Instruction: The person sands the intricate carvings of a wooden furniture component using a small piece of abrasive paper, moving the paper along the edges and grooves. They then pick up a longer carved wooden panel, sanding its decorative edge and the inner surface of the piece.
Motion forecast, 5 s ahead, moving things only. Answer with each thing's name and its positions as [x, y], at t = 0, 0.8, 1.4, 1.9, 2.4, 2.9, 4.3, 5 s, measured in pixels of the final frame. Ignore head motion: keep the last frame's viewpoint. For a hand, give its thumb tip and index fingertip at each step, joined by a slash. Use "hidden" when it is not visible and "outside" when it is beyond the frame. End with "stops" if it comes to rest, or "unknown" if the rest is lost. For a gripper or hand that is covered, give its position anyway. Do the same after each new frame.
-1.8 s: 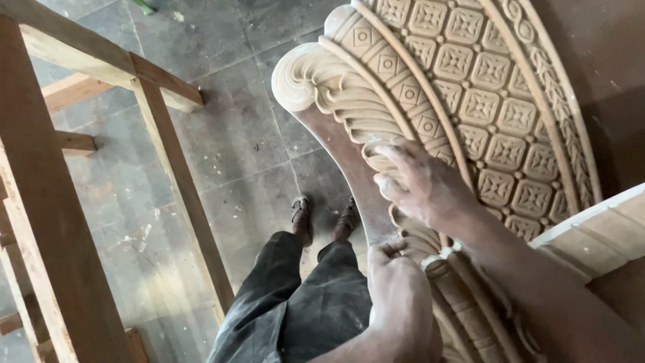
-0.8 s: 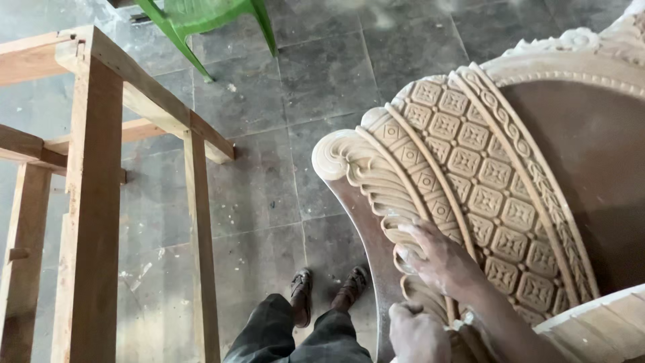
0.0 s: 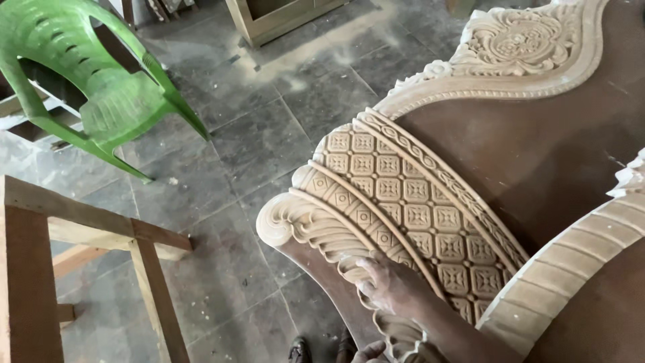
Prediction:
left hand: [387, 329]/[382, 313] [389, 327]/[386, 311] [381, 328]/[380, 312] [391, 331]/[391, 321] outside/[394, 346] [374, 362]/[375, 320] outside outside
right hand: [360, 284]/[363, 261] [356, 285]/[360, 262] [357, 290]/[359, 266] [360, 289]/[362, 266] [361, 288]/[362, 264] [361, 290]/[360, 265] [370, 299]/[359, 270] [361, 296]/[361, 271]

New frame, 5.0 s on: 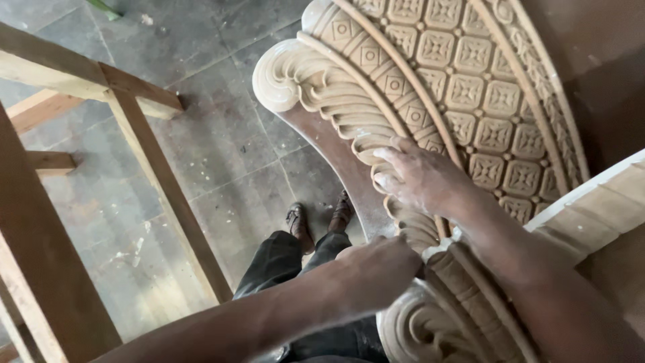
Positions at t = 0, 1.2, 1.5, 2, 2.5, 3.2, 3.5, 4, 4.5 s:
small gray piece of sandpaper: [419, 269] hidden hidden [419, 263] [370, 232] [386, 229] [394, 228] [435, 228] [435, 241]
left hand: [412, 274]/[413, 287] [409, 305]/[407, 291] [392, 272]/[395, 270] [422, 298]/[408, 259] [377, 256]/[382, 230] [400, 276]/[428, 244] [394, 235]/[394, 215] [438, 238]/[430, 226] [431, 258]/[440, 228]
right hand: [380, 180]/[384, 150] [384, 178]/[382, 151] [382, 182]/[380, 151] [381, 181]/[382, 153] [380, 184]/[378, 154] [383, 186]/[376, 150] [383, 182]/[381, 146] [381, 173]/[379, 145] [383, 167]/[380, 142]

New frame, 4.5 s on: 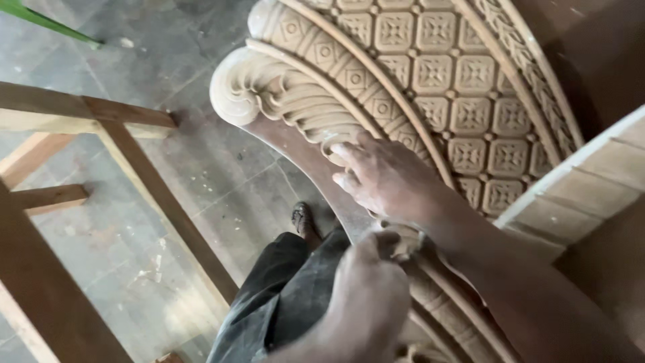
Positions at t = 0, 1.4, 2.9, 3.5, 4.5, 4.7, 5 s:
small gray piece of sandpaper: [393, 252] [381, 253] [382, 287] [327, 262] hidden hidden hidden
left hand: [386, 273]/[401, 236] [384, 287]/[393, 226] [371, 301]/[397, 261] [314, 282]/[333, 253] [378, 285]/[378, 276] [380, 294]/[390, 289] [380, 277]/[388, 275]
right hand: [337, 177]/[335, 150] [346, 160]/[351, 124] [342, 164]/[347, 130] [346, 160]/[352, 127] [367, 132]/[381, 106] [366, 142]/[382, 119] [355, 148]/[369, 123]

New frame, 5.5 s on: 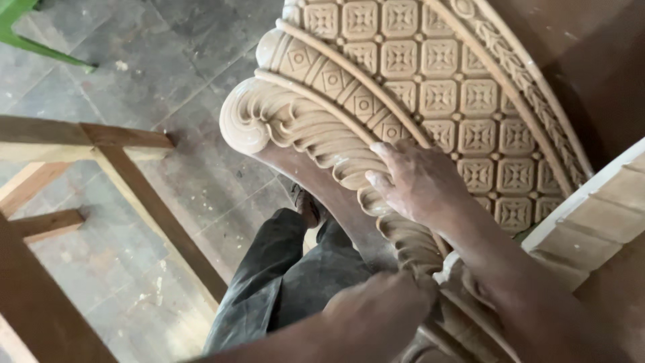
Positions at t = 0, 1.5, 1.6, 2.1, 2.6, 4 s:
left hand: [409, 321]/[413, 302] [406, 234]/[427, 202] [403, 217]/[422, 183] [388, 179]/[406, 145] [433, 268]/[443, 253] [439, 272]/[449, 219]
right hand: [371, 179]/[381, 146] [471, 92]/[458, 62] [494, 70]/[488, 37] [410, 120]/[416, 89] [404, 119]/[412, 88] [398, 125]/[407, 91]

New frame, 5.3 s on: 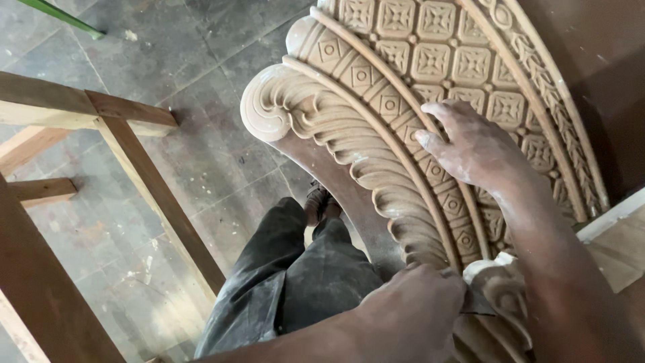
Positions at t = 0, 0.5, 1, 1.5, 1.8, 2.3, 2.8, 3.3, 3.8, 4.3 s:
small gray piece of sandpaper: [474, 300] [459, 296] [453, 289] [446, 282] [442, 277] [446, 284] [451, 292] [450, 316] hidden hidden
left hand: [446, 322]/[450, 312] [435, 306]/[441, 305] [439, 315]/[447, 311] [438, 309]/[447, 311] [424, 283]/[433, 285] [438, 301]/[441, 287] [443, 314]/[455, 283] [430, 311]/[450, 298] [477, 272]/[471, 256] [479, 283]/[486, 262]

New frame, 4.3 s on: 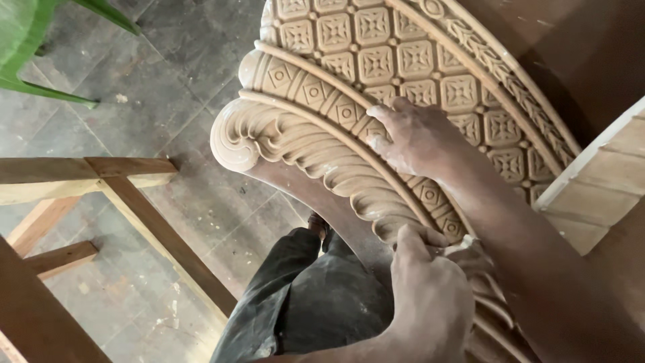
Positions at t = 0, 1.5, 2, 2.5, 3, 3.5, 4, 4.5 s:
left hand: [436, 268]/[442, 245] [446, 249]/[444, 230] [448, 260]/[451, 232] [420, 238]/[415, 193] [390, 202]/[401, 163] [415, 277]/[422, 223] [450, 302]/[435, 249] [461, 303]/[443, 240]
right hand: [375, 142]/[377, 108] [371, 143]/[375, 111] [371, 143]/[375, 111] [378, 136]/[379, 106] [376, 135]/[382, 107] [400, 127]/[405, 99] [551, 90]/[565, 68] [562, 98]/[571, 66]

